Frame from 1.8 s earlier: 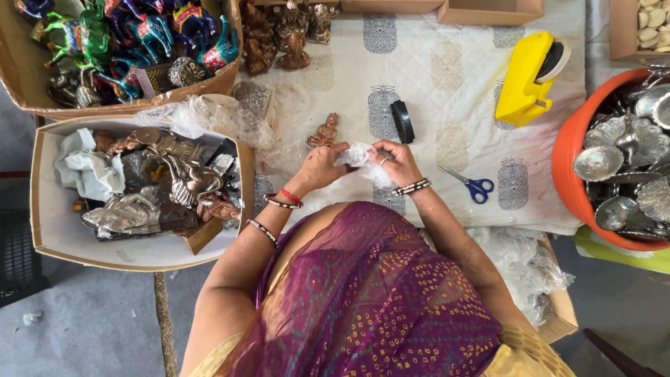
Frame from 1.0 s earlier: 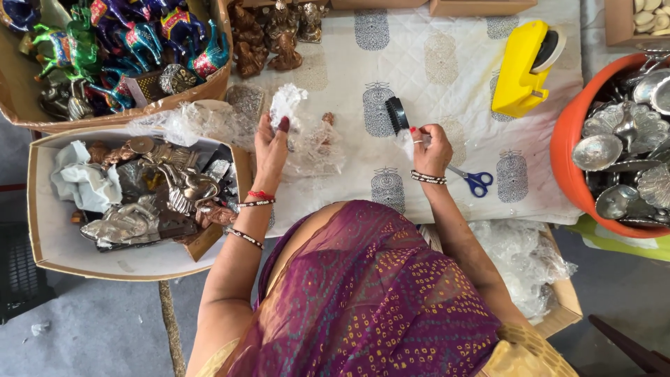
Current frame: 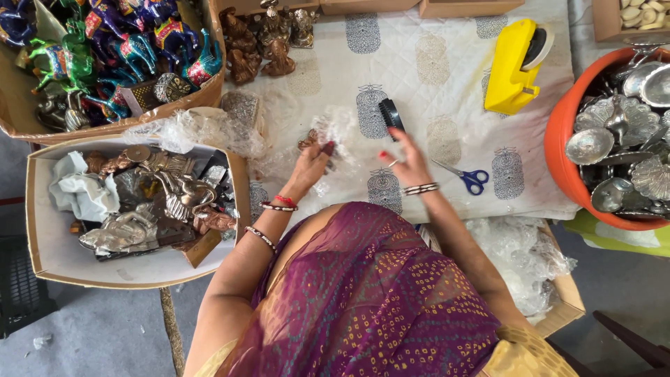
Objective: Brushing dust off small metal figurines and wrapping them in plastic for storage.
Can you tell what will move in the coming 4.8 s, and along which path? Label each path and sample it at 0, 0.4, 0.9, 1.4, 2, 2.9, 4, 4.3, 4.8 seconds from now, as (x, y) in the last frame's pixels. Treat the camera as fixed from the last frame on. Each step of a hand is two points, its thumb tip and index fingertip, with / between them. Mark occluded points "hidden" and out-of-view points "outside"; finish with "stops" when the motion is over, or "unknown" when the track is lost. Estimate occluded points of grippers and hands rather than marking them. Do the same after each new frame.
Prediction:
clear bubble wrap sheet: (336, 141) (344, 141) (328, 172) (320, 178) (348, 157) (363, 177) (347, 171) (346, 177) (332, 165)
left hand: (325, 151)/(326, 156) (324, 146)/(328, 149) (306, 181)/(301, 176) (294, 176)/(287, 175) (336, 164)/(339, 164) (353, 154)/(374, 155) (325, 161)/(331, 159) (323, 162)/(330, 161) (316, 156)/(321, 155)
right hand: (379, 153)/(392, 128) (372, 147)/(371, 138) (516, 217)/(549, 224) (485, 188)/(506, 183) (363, 169)/(364, 150) (393, 165)/(387, 172) (518, 220)/(527, 220) (471, 244)/(478, 238) (541, 209)/(542, 209)

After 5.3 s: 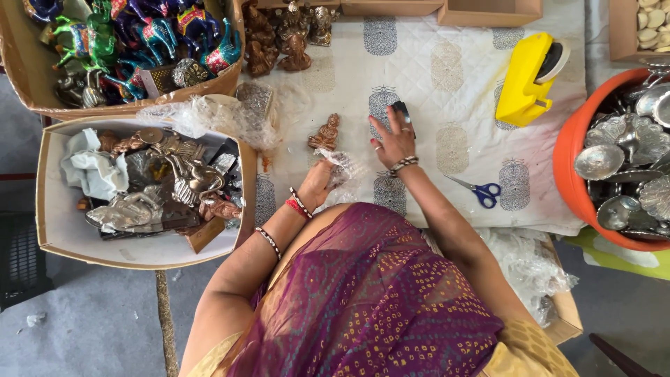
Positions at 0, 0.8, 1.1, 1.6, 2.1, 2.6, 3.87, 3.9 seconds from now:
small copper figurine: (326, 133) (326, 133) (332, 123) (385, 122) (453, 122) stops
black brush: (403, 117) (469, 138) stops
clear bubble wrap sheet: (343, 169) (334, 167) (325, 170) (322, 165) (329, 163) (353, 165) stops
left hand: (334, 161)/(340, 160) (317, 156)/(321, 154) (308, 159)/(312, 156) (316, 155)/(323, 150) (320, 153)/(323, 150) (339, 153)/(344, 150) (344, 149)/(349, 145) (343, 145)/(348, 143)
right hand: (375, 138)/(373, 116) (383, 136)/(384, 117) (340, 158)/(314, 133) (390, 136)/(392, 113) (390, 139)/(417, 106) (371, 150)/(361, 142) (363, 156)/(366, 150) (363, 157)/(368, 149)

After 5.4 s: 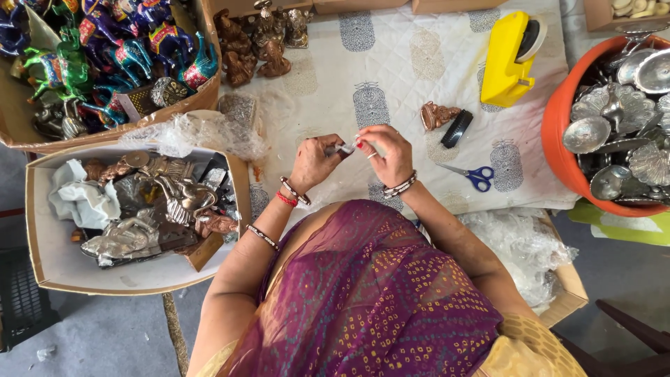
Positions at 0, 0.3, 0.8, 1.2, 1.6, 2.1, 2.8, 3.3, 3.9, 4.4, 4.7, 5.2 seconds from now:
small copper figurine: (438, 115) (438, 115) (438, 115) (438, 115) (438, 115) (438, 115) (438, 115) (394, 123) (360, 149) (373, 138) (368, 137) (366, 135)
clear bubble wrap sheet: (347, 159) (353, 152) (357, 143) (351, 152) (346, 153) (354, 149) (350, 149) (338, 139) (333, 140) (359, 144) (359, 143) (363, 149)
left hand: (347, 152)/(341, 151) (355, 148)/(342, 146) (347, 144)/(336, 144) (357, 150)/(346, 149) (348, 146)/(338, 141) (346, 149)/(345, 142) (336, 130)/(332, 130) (315, 123)/(318, 121) (316, 122)/(324, 118) (325, 143)/(327, 132) (338, 151)/(334, 140) (345, 142)/(341, 132)
right hand: (359, 142)/(362, 137) (369, 132)/(368, 132) (361, 139)/(363, 121) (364, 138)/(360, 136) (390, 121)/(375, 126) (354, 152)/(355, 128) (448, 137)/(469, 114) (390, 126)/(397, 111) (353, 143)/(356, 128) (378, 122)/(380, 114) (371, 118)/(373, 118) (365, 127)/(374, 114)

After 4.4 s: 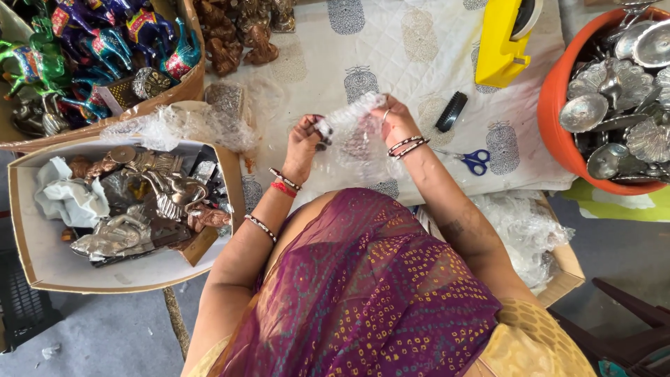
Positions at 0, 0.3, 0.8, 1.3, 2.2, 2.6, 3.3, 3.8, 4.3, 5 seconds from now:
small copper figurine: (367, 128) (363, 127) (361, 124) (357, 138) (350, 135) (357, 119) (357, 119) (355, 130) (329, 111) (307, 103)
clear bubble wrap sheet: (354, 134) (354, 133) (359, 139) (358, 141) (351, 137) (353, 117) (360, 126) (366, 141) (341, 119) (318, 106)
left hand: (320, 134)/(320, 122) (333, 142)/(329, 130) (340, 133)/(335, 122) (350, 157)/(343, 123) (343, 147)/(348, 111) (349, 134)/(347, 106) (351, 132)/(348, 122) (354, 152)/(358, 126) (335, 126)/(333, 100) (311, 108)/(310, 97)
right hand: (372, 111)/(374, 102) (365, 106)/(368, 107) (360, 116)/(369, 102) (375, 144)/(363, 126) (359, 151)/(356, 119) (354, 138)/(363, 115) (372, 140)/(359, 118) (376, 144)/(348, 125) (391, 135)/(394, 154) (372, 137)/(372, 118)

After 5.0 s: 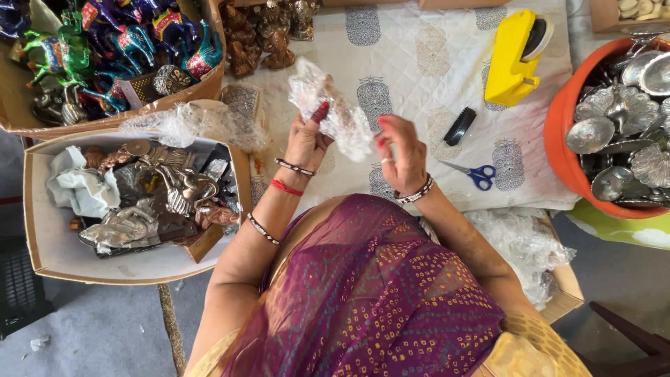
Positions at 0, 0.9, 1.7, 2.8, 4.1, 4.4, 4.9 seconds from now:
small copper figurine: (322, 103) (342, 113) (363, 120) (357, 114) (354, 125) (354, 131) (352, 124)
clear bubble wrap sheet: (330, 109) (340, 115) (362, 123) (354, 114) (353, 125) (353, 132) (351, 125)
left hand: (323, 110)/(322, 100) (345, 138)/(339, 106) (353, 151)/(357, 128) (344, 143)/(345, 115) (349, 152)/(349, 130) (345, 157)/(346, 127) (347, 151)/(341, 120)
right hand: (381, 141)/(384, 121) (351, 146)/(364, 127) (367, 141)/(371, 122) (362, 147)/(349, 129) (388, 115)/(391, 97) (370, 126)/(375, 119) (355, 136)/(371, 129)

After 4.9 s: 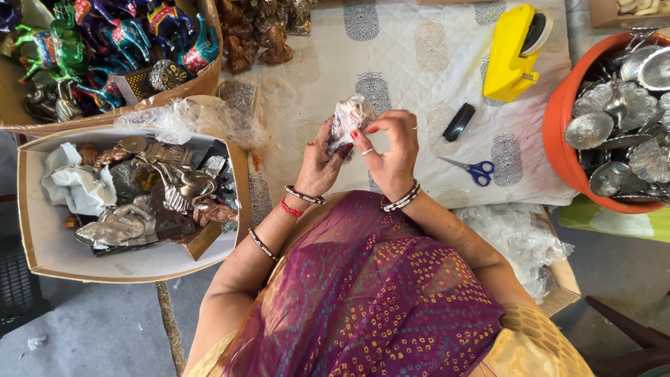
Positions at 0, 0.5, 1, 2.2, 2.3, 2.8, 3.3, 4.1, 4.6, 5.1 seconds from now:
small copper figurine: (353, 119) (359, 121) (368, 133) (344, 138) (345, 138) (349, 135) (349, 134) (349, 138) stops
clear bubble wrap sheet: (352, 120) (358, 120) (366, 133) (344, 139) (345, 139) (349, 136) (349, 135) (348, 138) stops
left hand: (347, 147)/(341, 115) (345, 147)/(356, 124) (350, 141)/(356, 125) (330, 152)/(340, 129) (330, 157)/(340, 131) (334, 137)/(341, 129) (347, 134)/(342, 127) (351, 138)/(353, 130) stops
right hand: (356, 132)/(372, 125) (363, 131)/(372, 108) (362, 136)/(374, 117) (365, 141)/(354, 127) (365, 141)/(354, 127) (366, 139)/(353, 127) (356, 145)/(353, 125) (355, 148)/(355, 130) (358, 144)/(362, 121) (403, 135)/(405, 124)

